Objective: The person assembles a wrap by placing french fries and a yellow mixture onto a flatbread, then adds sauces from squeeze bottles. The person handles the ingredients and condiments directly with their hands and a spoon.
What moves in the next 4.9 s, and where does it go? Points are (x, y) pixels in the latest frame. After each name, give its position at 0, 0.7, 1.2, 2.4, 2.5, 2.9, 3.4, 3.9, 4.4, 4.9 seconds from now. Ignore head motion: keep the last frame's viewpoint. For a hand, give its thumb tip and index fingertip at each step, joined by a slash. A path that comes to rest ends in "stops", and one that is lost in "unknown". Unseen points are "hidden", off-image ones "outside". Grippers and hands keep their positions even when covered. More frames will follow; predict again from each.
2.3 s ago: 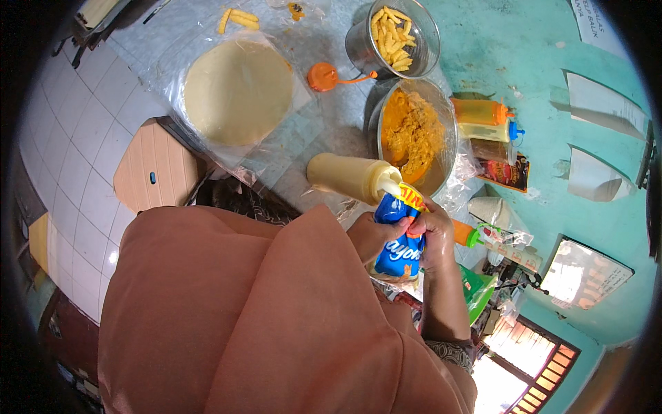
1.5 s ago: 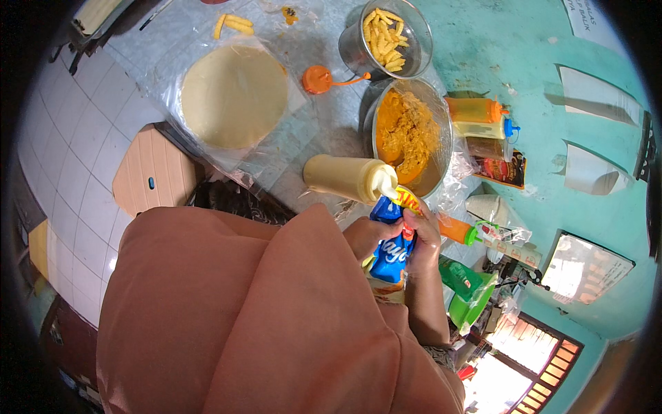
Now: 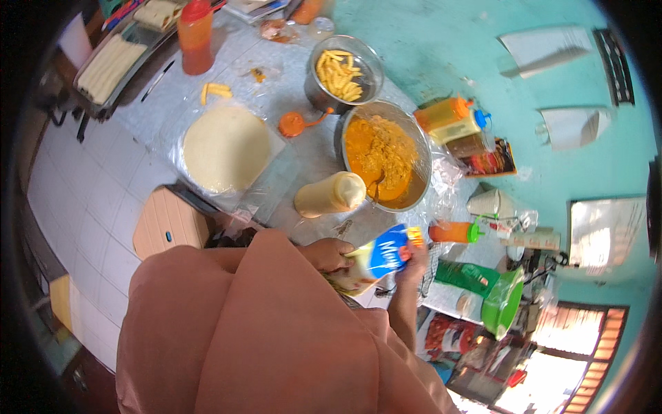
blue and yellow mayonnaise pouch: (374, 259) (380, 252) (390, 251) stops
mayonnaise squeeze bottle: (328, 196) (328, 196) (328, 196) (328, 196) (328, 196) (324, 198) (339, 197) (322, 198) (327, 211) (334, 229)
orange nozzle cap with tether: (292, 124) (295, 125) (295, 125) (364, 193) (356, 194) (351, 189) (348, 187) (351, 189) (353, 209) (355, 221)
left hand: (355, 265)/(352, 261) (287, 136)/(295, 120) (296, 137)/(298, 108) (346, 211)/(375, 137) (343, 213)/(367, 141) (333, 213)/(328, 148) (345, 213)/(354, 183) (351, 215)/(348, 185) (344, 237)/(353, 214) (340, 238)/(352, 219)
right hand: (410, 242)/(409, 243) (388, 257)/(405, 246) (337, 241)/(360, 211) (402, 389)/(388, 371) (373, 311)/(372, 279) (332, 207)/(336, 181) (339, 199)/(336, 185) (341, 196)/(342, 180) (337, 216)/(340, 200) (336, 233)/(338, 215)

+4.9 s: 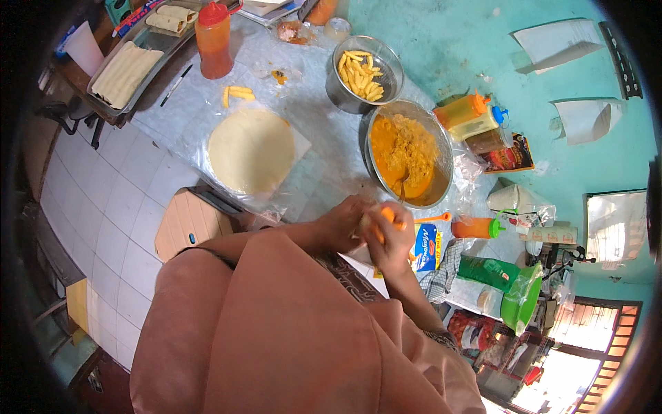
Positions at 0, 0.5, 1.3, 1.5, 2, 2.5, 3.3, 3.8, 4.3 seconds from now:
mayonnaise squeeze bottle: (364, 228) (359, 240) (357, 223) (360, 217) (355, 234) (360, 227) (356, 219) stops
orange nozzle cap with tether: (387, 219) (381, 237) (378, 220) (382, 210) (366, 235) (373, 227) (384, 221) stops
left hand: (369, 236)/(381, 217) (370, 250)/(383, 227) (364, 240)/(376, 216) (367, 234)/(378, 206) (356, 253)/(367, 215) (366, 241)/(370, 216) (278, 228)/(281, 205) (253, 196)/(253, 188) (252, 199)/(256, 191)
right hand: (366, 231)/(369, 214) (364, 247)/(366, 230) (361, 229)/(363, 211) (366, 226)/(367, 209) (376, 268)/(390, 242) (363, 282)/(392, 221) (338, 248)/(301, 204) (338, 255)/(313, 220) (322, 253)/(301, 227)

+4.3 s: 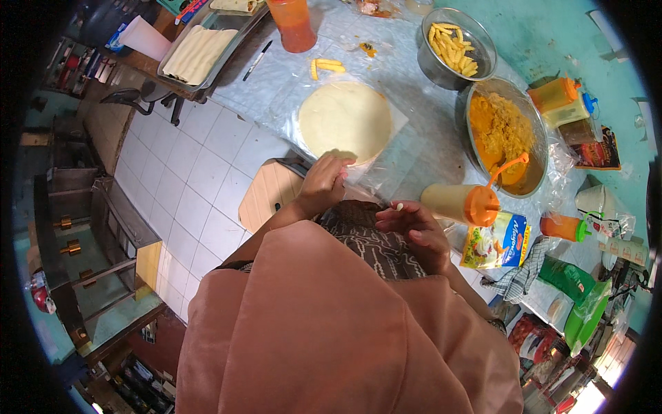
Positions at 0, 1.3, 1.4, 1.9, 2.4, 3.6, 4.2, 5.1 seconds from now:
clear plastic separator sheet: (345, 122) (345, 122) (345, 122) (345, 122) (346, 125) (334, 150) (251, 110) (249, 49)
left hand: (344, 172)/(349, 164) (346, 159)/(349, 143) (347, 144)/(348, 120) (354, 99)/(349, 80) (342, 92)/(341, 79) (315, 157)/(308, 149) (236, 115)/(234, 114) (244, 59)/(232, 54)
right hand: (415, 234)/(395, 204) (401, 210)/(384, 188) (401, 208)/(383, 188) (402, 206)/(386, 186) (395, 205)/(379, 185) (387, 186)/(382, 160) (339, 140)/(359, 114) (484, 241)/(501, 220)

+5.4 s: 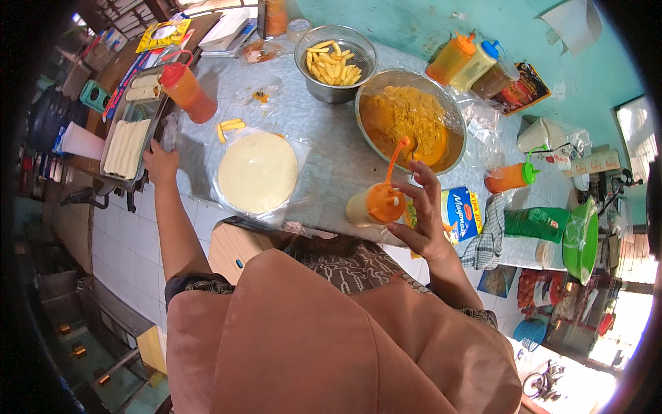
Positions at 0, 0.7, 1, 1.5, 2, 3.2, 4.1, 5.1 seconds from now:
mayonnaise squeeze bottle: (363, 208) (363, 208) (366, 208) (366, 207) (366, 207) (372, 205) (375, 194) (374, 204)
left hand: (171, 150)/(153, 140) (322, 188)/(327, 160) (355, 217)/(357, 168) (275, 244)/(278, 226) (283, 233)/(280, 212) (384, 229)/(392, 196) (387, 219)/(396, 186) (385, 219)/(395, 186)
right hand: (390, 225)/(396, 187) (393, 220)/(395, 200) (415, 241)/(419, 200) (254, 198)/(253, 168) (312, 249)/(312, 234) (372, 215)/(374, 199) (372, 205)/(373, 191) (375, 214)/(377, 198)

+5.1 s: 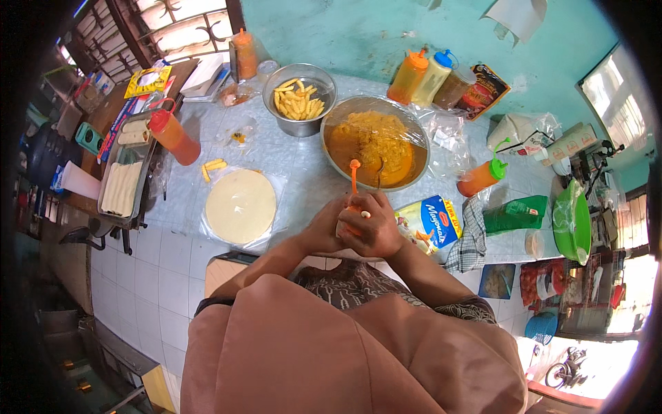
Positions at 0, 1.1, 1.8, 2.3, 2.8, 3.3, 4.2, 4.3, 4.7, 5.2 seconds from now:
mayonnaise squeeze bottle: (345, 224) (356, 217) (337, 248) (318, 252) (267, 262) (198, 298) (282, 192) (291, 173) (299, 157) (301, 160)
orange nozzle cap with tether: (355, 219) (357, 221) (357, 220) (322, 230) (253, 235) (155, 278) (258, 156) (271, 146) (293, 135) (299, 136)
left hand: (358, 237)/(362, 205) (371, 229)/(362, 201) (353, 259)/(364, 211) (321, 268)/(340, 228) (270, 268)/(269, 231) (192, 299)/(185, 267) (287, 176)/(253, 154) (295, 160)/(259, 144) (310, 169)/(262, 152) (362, 232)/(358, 202)
right hand: (345, 231)/(344, 216) (363, 237)/(349, 213) (384, 230)/(351, 204) (351, 228)/(329, 218) (317, 192)/(300, 185) (255, 217)/(255, 188) (416, 305)/(415, 297) (418, 331)/(419, 326) (405, 331)/(403, 329) (392, 342)/(389, 342)

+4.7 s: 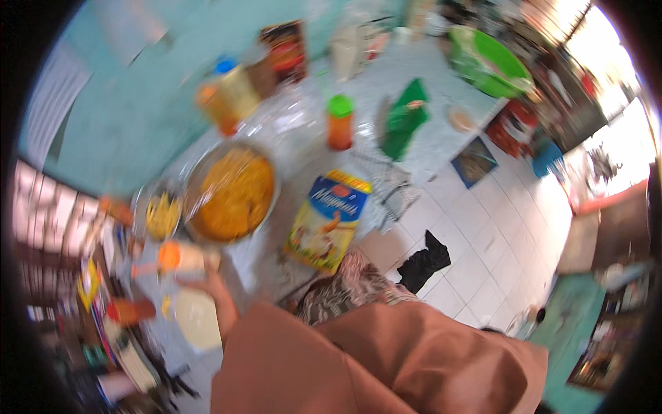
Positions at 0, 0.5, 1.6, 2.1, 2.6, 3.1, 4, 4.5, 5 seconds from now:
left hand: (208, 257)/(174, 277) (292, 258)/(269, 238) (307, 360)/(294, 364) (311, 378)/(316, 379) (200, 370)/(194, 368) (178, 344)/(173, 342) (181, 353)/(174, 350) (180, 351)/(172, 346) (182, 349)/(174, 342)
right hand: (412, 290)/(411, 288) (413, 304)/(411, 304) (411, 259)/(411, 263) (291, 311)/(292, 310) (260, 301)/(248, 298) (274, 299)/(257, 296) (262, 314)/(250, 307) (257, 307)/(246, 295) (270, 277)/(262, 268)

